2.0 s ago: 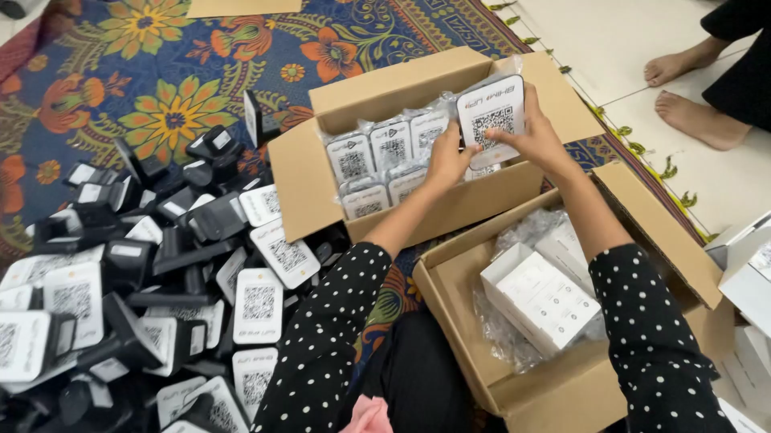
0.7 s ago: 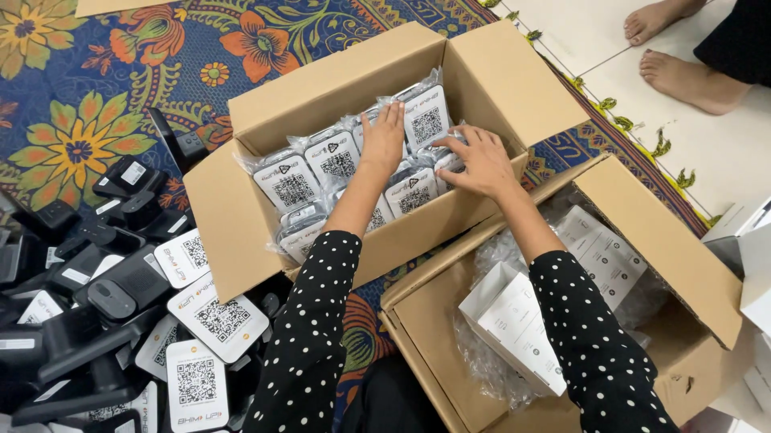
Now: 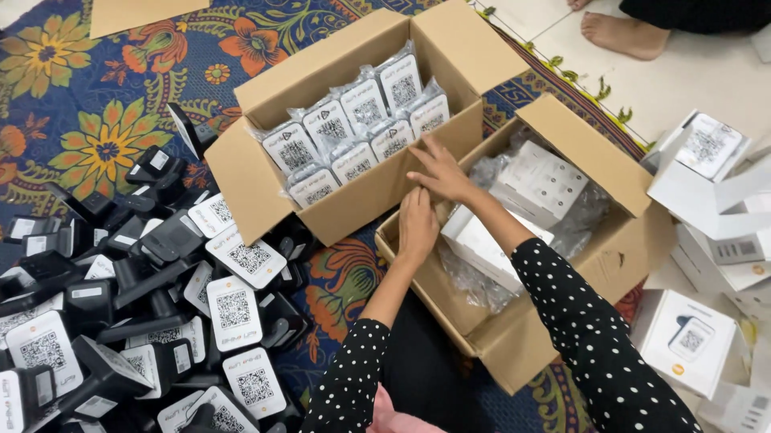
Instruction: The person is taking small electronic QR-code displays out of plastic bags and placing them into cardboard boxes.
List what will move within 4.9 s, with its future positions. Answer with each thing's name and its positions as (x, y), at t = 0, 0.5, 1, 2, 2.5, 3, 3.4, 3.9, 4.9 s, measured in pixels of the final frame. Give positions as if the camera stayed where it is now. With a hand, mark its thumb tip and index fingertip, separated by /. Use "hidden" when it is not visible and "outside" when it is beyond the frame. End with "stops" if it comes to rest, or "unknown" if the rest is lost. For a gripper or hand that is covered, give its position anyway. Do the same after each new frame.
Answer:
clear plastic bag: hidden hidden (452, 276) (235, 366) outside outside outside outside outside
left hand: (431, 208)/(431, 188) (430, 246)/(428, 243) (431, 232)/(429, 233) (180, 377)/(189, 372) outside outside outside outside outside
right hand: (410, 177)/(412, 144) (441, 285)/(444, 244) (445, 253)/(446, 252) (297, 308)/(262, 298) (236, 394)/(255, 402) outside outside/(208, 432) outside (257, 419)/(230, 419)

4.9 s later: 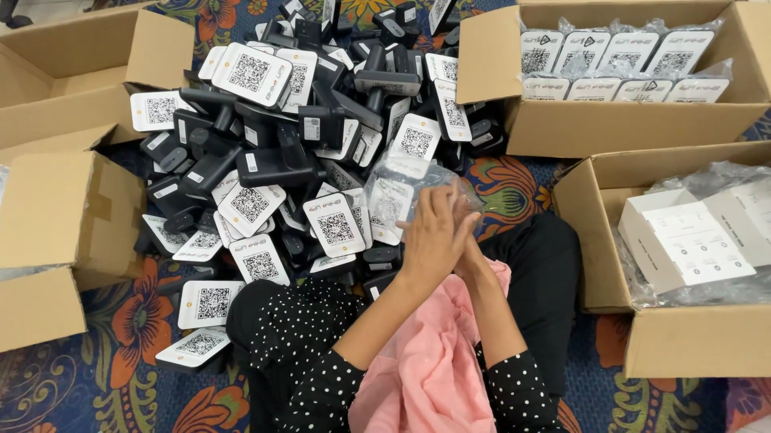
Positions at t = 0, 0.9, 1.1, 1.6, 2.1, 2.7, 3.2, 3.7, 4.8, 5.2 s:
black and white QR-code display: (336, 224) (335, 230) (331, 225) (436, 187) (393, 194) (353, 162) (381, 207) (369, 191) (378, 198) (404, 200)
clear plastic bag: (422, 198) (343, 171) (331, 155) (280, 174) (359, 141) (269, 91) (302, 156) (357, 170) (380, 197) (411, 204)
left hand: (473, 215)/(448, 192) (308, 155)/(325, 146) (294, 148)/(312, 130) (326, 140)/(344, 129) (348, 116)/(363, 102) (338, 105)/(344, 96) (387, 157)/(391, 149) (433, 221)/(440, 201) (384, 158)/(379, 153) (391, 158)/(368, 127)
right hand: (458, 204)/(429, 197) (348, 247)/(358, 226) (344, 239)/(358, 223) (466, 192)/(448, 186) (423, 202)/(399, 200) (385, 171)/(370, 164) (405, 203)/(397, 194) (416, 213)/(418, 200) (364, 222)/(409, 164) (411, 154)/(405, 153)

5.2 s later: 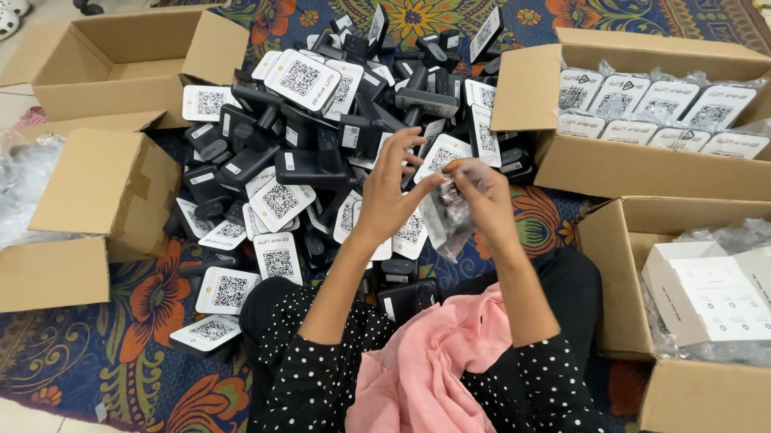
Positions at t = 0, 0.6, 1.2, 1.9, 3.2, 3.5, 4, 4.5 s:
black and white QR-code display: (443, 214) (441, 205) (547, 146) (598, 83) (592, 103) stops
clear plastic bag: (447, 219) (445, 213) (546, 150) (598, 83) (592, 103) stops
clear plastic bag: hidden hidden hidden hidden hidden hidden (667, 258) (457, 180)
left hand: (439, 172)/(420, 140) (448, 167)/(449, 167) (571, 124)/(560, 90) (572, 95)/(558, 108) (675, 208)/(680, 202) (650, 263)/(662, 259) (639, 202)/(638, 193) (418, 154)/(422, 162)
right hand: (455, 171)/(448, 170) (495, 169)/(473, 166) (570, 144)/(566, 128) (604, 99)/(597, 105) (676, 222)/(679, 217) (621, 300)/(626, 299) (691, 223)/(683, 223) (539, 185)/(515, 173)

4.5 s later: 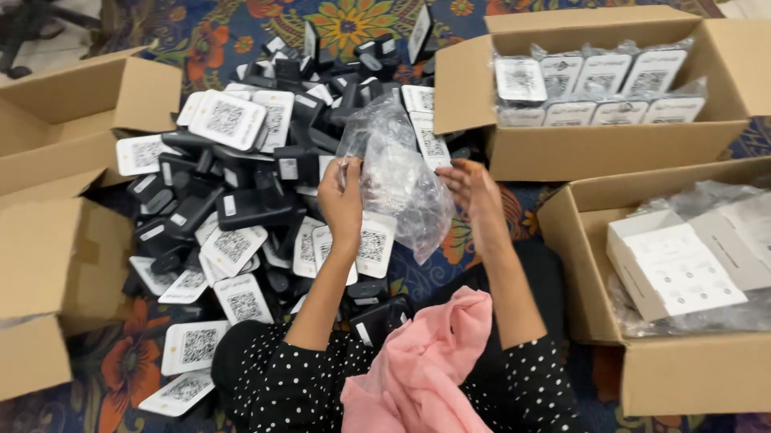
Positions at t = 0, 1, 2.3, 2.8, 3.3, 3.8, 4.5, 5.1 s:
black and white QR-code display: hidden hidden hidden hidden hidden hidden (376, 284) (422, 262)
clear plastic bag: (398, 178) (381, 244) (397, 253) (359, 234) (381, 250) (378, 247) (328, 259) (347, 258)
left hand: (354, 159)/(361, 166) (336, 246)/(355, 237) (318, 250)/(321, 226) (370, 257)/(372, 225) (368, 260)/(360, 229) (350, 271)/(355, 267) (311, 272)/(310, 244) (340, 271)/(343, 243)
right hand: (472, 170)/(453, 162) (443, 227)/(427, 229) (470, 227)/(474, 223) (388, 263)/(401, 226) (400, 250)/(399, 239) (404, 246)/(402, 238) (376, 295)/(381, 276) (426, 240)/(438, 245)

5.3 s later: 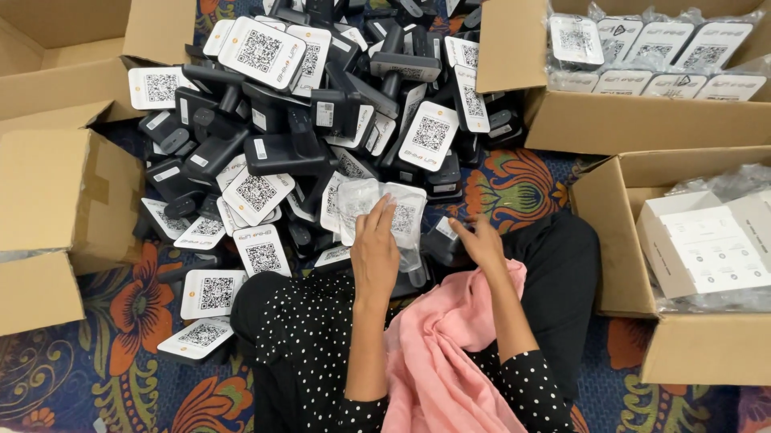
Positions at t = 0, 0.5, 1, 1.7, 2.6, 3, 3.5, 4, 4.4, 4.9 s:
black and white QR-code display: (446, 241) (440, 251) (462, 196) (438, 207) (438, 184) (416, 187) (418, 201) (447, 202) (448, 234) (424, 246)
clear plastic bag: (383, 216) (396, 217) (387, 189) (378, 132) (404, 127) (413, 175) (426, 197) (447, 200) (455, 230) (437, 241)
left hand: (387, 233)/(392, 201) (394, 236)/(400, 204) (363, 191)/(375, 158) (412, 174)/(437, 138) (426, 218)/(454, 180) (466, 246)/(482, 213) (468, 227)/(485, 184) (421, 208)/(434, 185) (449, 208)/(463, 190) (432, 196)/(433, 205)
right hand: (453, 219)/(473, 220) (458, 265)/(442, 232) (477, 211)/(477, 202) (457, 213)/(455, 201) (468, 200)/(462, 189) (458, 213)/(450, 198) (440, 219)/(447, 198) (425, 244)/(485, 169) (458, 212)/(452, 195) (463, 205)/(469, 173)

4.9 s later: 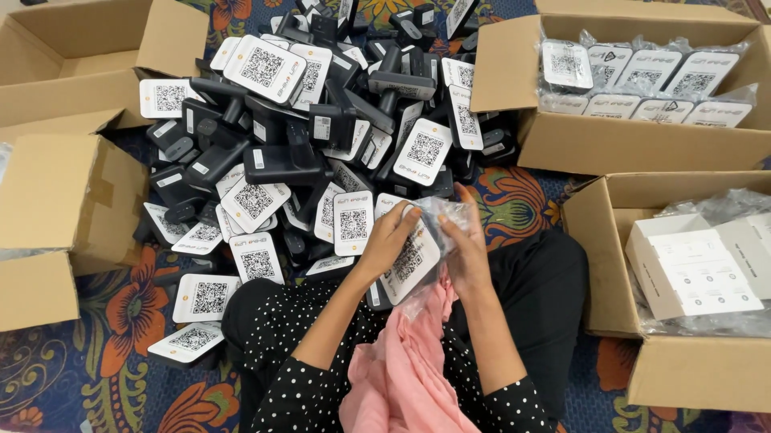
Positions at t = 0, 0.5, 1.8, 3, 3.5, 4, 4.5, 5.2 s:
black and white QR-code display: (408, 257) (389, 235) (622, 51) (606, 66) (611, 61) stops
clear plastic bag: (422, 253) (389, 235) (622, 51) (606, 66) (611, 61) stops
small white printed carton: (689, 267) (689, 267) (689, 267) (689, 267) (689, 267) (689, 267) (636, 256) (649, 273)
left hand: (417, 209)/(419, 218) (431, 215)/(412, 206) (583, 86)/(586, 77) (585, 105)/(582, 75) (569, 120)/(567, 93) (607, 160)/(617, 139) (615, 248)/(598, 233) (629, 227)/(601, 236)
right hand: (447, 218)/(453, 189) (415, 242)/(419, 220) (632, 71)/(644, 51) (615, 84)/(625, 77) (580, 95)/(591, 77) (612, 161)/(612, 151) (650, 224)/(655, 247) (663, 226)/(663, 232)

